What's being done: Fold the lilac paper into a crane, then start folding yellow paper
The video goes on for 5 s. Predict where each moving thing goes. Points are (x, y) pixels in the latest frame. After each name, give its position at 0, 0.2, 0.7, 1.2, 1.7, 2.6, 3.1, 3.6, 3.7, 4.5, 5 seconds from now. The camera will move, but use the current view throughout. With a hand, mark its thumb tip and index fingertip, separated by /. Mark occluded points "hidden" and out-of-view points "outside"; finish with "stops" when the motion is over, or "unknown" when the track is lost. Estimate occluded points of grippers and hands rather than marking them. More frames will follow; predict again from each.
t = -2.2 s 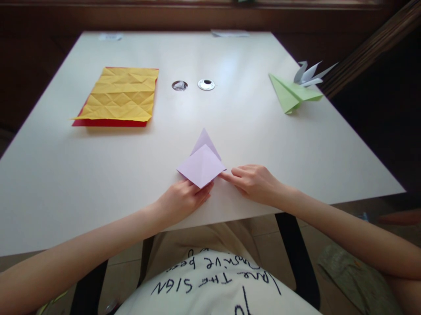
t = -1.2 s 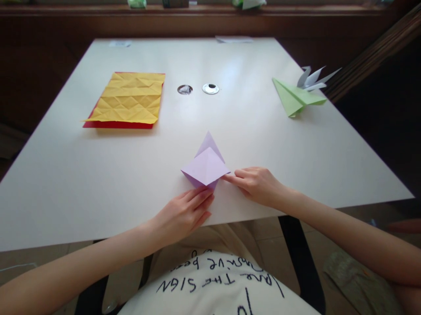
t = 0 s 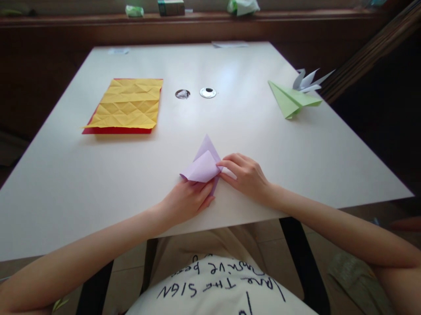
lilac origami paper: (205, 165) (204, 166) (204, 166) (204, 165) (205, 164) (204, 167) (204, 165) (207, 172) (207, 174) (209, 177) (207, 178)
left hand: (213, 196)/(215, 180) (213, 196)/(215, 179) (212, 196)/(215, 181) (213, 196)/(216, 181) (213, 195)/(215, 181) (212, 195)/(216, 182) (213, 195)/(216, 181) (206, 153)/(207, 151) (209, 154)/(214, 154) (210, 162)/(211, 160) (206, 159)/(192, 161)
right hand: (221, 171)/(217, 165) (219, 173)/(209, 164) (222, 170)/(209, 157) (219, 173)/(207, 157) (218, 170)/(210, 159) (219, 169)/(209, 159) (219, 167)/(209, 162) (216, 168)/(209, 161) (215, 170)/(208, 164) stops

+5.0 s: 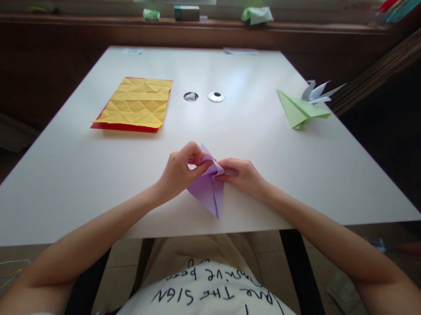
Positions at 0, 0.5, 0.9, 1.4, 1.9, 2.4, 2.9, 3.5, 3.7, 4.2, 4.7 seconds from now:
lilac origami paper: (210, 182) (209, 184) (205, 190) (202, 192) (202, 194) (203, 196) stops
left hand: (210, 162)/(197, 163) (216, 166)/(210, 155) (220, 168)/(215, 153) (218, 162)/(217, 163) (215, 157)/(216, 161) (216, 158)/(215, 159) (217, 160)/(215, 160) (216, 160)/(215, 163) (216, 159)/(214, 162) (217, 166)/(214, 173) (217, 165)/(215, 172)
right hand: (217, 177)/(212, 169) (216, 180)/(211, 173) (214, 187)/(213, 185) (213, 188)/(212, 185) (214, 185)/(217, 188) (214, 188)/(212, 188) (213, 191)/(211, 191) (213, 192)/(212, 191) (213, 193)/(212, 191) (212, 192)/(212, 190) (214, 182)/(216, 185)

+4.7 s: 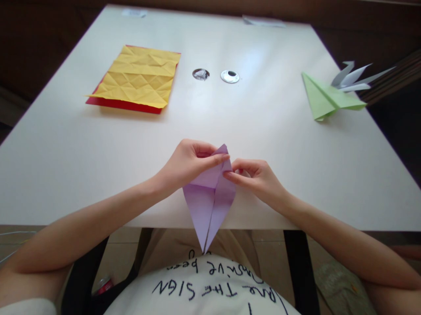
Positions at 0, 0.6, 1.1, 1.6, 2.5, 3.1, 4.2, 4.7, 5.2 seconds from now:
left hand: (231, 156)/(226, 163) (233, 151)/(228, 161) (230, 147)/(232, 157) (228, 148)/(225, 151) (234, 154)/(232, 156) (235, 156)/(231, 160) (237, 163)/(230, 165) (234, 161)/(233, 160) (230, 149)/(224, 151)
right hand: (223, 174)/(224, 177) (222, 178)/(228, 182) (232, 164)/(227, 171) (229, 157)/(225, 156) (228, 163)/(226, 160) (230, 167)/(227, 164) (225, 168)/(226, 169) (228, 168)/(227, 165) (225, 170)/(219, 166)

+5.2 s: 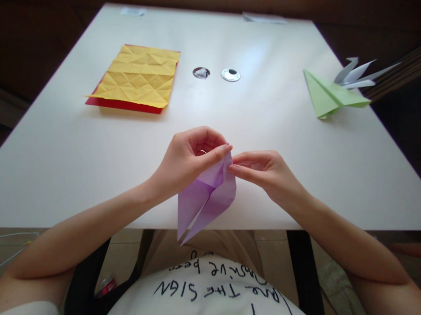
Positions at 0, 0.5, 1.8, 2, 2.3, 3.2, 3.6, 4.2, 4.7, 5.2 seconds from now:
left hand: (233, 149)/(227, 150) (234, 148)/(228, 150) (237, 154)/(234, 156) (240, 161)/(237, 161) (240, 160)/(236, 163) (238, 159)/(231, 162) (228, 142)/(218, 149) (227, 138)/(217, 147) (227, 136)/(216, 147) (230, 136)/(219, 144)
right hand: (228, 170)/(221, 166) (223, 172)/(223, 172) (223, 173)/(223, 174) (223, 170)/(223, 172) (223, 171)/(227, 176) (221, 177)/(225, 179) (222, 176)/(225, 181) (223, 174)/(222, 180) (221, 178)/(221, 180) (220, 180)/(224, 181)

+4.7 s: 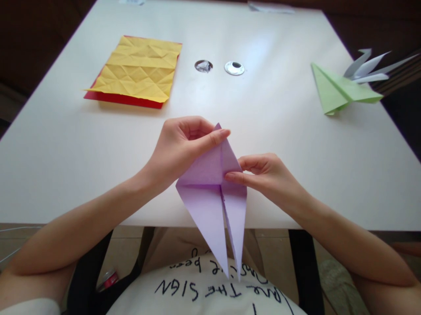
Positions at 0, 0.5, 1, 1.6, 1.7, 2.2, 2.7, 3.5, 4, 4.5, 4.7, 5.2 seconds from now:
lilac origami paper: (215, 189) (215, 188) (215, 187) (217, 175) (215, 173) (219, 169) (219, 169) (216, 172) (215, 172) (217, 164) stops
left hand: (231, 131)/(219, 143) (234, 131)/(222, 140) (236, 132)/(222, 142) (237, 156)/(234, 156) (232, 158)/(230, 160) (229, 164)/(231, 166) (226, 168)/(231, 168) (226, 161)/(224, 154) (219, 160)/(220, 153) (214, 189)/(225, 184) (214, 184)/(228, 175) (211, 187)/(226, 177)
right hand: (224, 175)/(223, 178) (222, 177)/(226, 179) (222, 178)/(227, 179) (223, 165)/(227, 166) (222, 163)/(226, 164) (224, 163)/(228, 168) (234, 163)/(234, 167) (233, 169)/(235, 172) (233, 169)/(234, 172) (237, 168)/(234, 170) (236, 168)/(234, 172) (233, 165)/(235, 170)

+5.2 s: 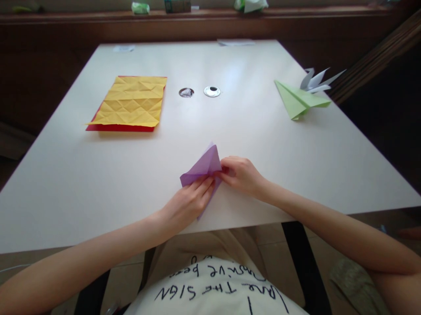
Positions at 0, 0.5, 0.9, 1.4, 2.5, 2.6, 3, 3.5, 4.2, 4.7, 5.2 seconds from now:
left hand: (202, 194)/(215, 183) (207, 193)/(216, 183) (206, 194)/(217, 182) (207, 193)/(219, 181) (211, 196)/(224, 186) stops
right hand: (219, 172)/(222, 176) (222, 171)/(223, 175) (224, 175)/(226, 178) (223, 172)/(226, 174) (224, 172)/(224, 174) (222, 172)/(222, 174) (215, 164)/(216, 167) (220, 173)/(223, 174) (219, 162)/(226, 166) (219, 152)/(222, 155) (219, 142)/(222, 144)

